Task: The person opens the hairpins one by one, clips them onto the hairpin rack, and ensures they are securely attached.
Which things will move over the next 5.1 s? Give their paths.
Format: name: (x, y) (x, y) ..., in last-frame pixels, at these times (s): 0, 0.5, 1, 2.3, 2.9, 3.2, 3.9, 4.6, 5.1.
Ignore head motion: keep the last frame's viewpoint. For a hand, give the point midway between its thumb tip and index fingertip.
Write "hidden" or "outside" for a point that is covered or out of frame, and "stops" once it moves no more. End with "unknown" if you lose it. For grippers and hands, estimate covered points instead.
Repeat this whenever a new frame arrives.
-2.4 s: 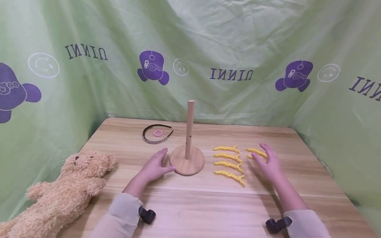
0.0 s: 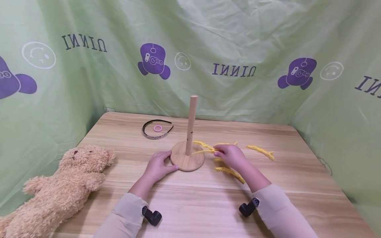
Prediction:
yellow hair clip: (206, 148) (192, 149) (190, 152) stops
yellow hair clip: (261, 151) (261, 151) (261, 151) (261, 151) (261, 151) (260, 151) (255, 147) (225, 143) (205, 144)
right hand: (214, 151) (200, 152) (198, 152) (263, 148) (267, 152) (270, 153) (263, 151) (235, 145) (215, 147)

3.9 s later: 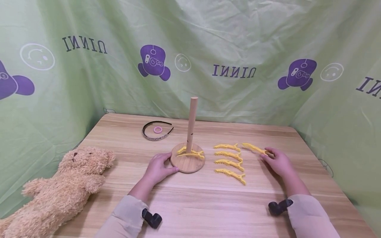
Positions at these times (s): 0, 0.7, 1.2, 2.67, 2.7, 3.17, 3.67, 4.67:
yellow hair clip: (256, 149) (225, 144) (206, 146) (192, 150) stops
right hand: (264, 152) (235, 147) (215, 148) (200, 150) (200, 150) (207, 150) (225, 156) (241, 176)

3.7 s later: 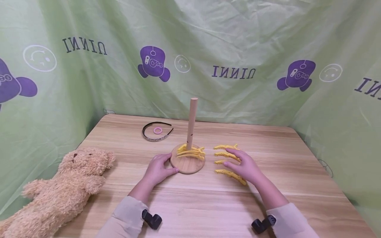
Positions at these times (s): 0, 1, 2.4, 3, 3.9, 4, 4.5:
yellow hair clip: (230, 175) (230, 175) (225, 159) (208, 145) (191, 145) stops
right hand: (225, 157) (241, 177) (236, 164) (219, 149) (199, 147) stops

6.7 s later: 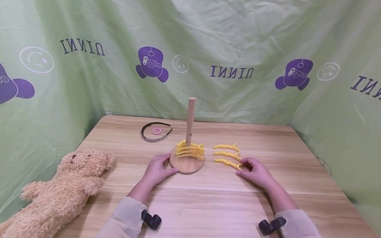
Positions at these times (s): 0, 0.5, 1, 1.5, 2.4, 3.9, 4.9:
yellow hair clip: (228, 163) (228, 164) (226, 153) (214, 142) (192, 140) (191, 144) (191, 144)
right hand: (239, 168) (239, 169) (237, 159) (226, 147) (203, 142) (204, 142) (236, 151)

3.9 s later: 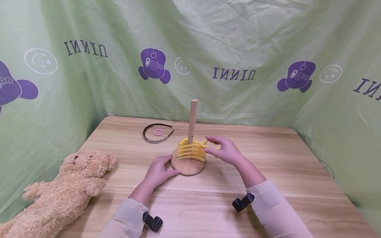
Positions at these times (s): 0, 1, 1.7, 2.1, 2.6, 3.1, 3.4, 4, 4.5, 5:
yellow hair clip: (228, 157) (228, 157) (228, 157) (229, 157) (229, 157) (228, 148) (222, 140) (208, 136) (195, 137) (194, 139)
right hand: (205, 144) (238, 152) (240, 158) (240, 159) (240, 159) (239, 152) (234, 144) (219, 139) (206, 139) (206, 140)

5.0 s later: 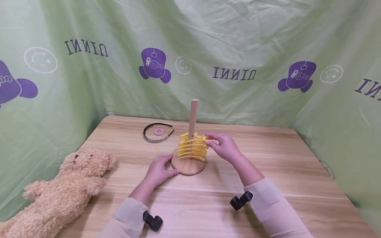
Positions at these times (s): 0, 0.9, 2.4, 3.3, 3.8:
yellow hair clip: (227, 149) (227, 149) (227, 149) (229, 148) (228, 138)
right hand: (206, 140) (208, 139) (237, 148) (238, 152) (238, 141)

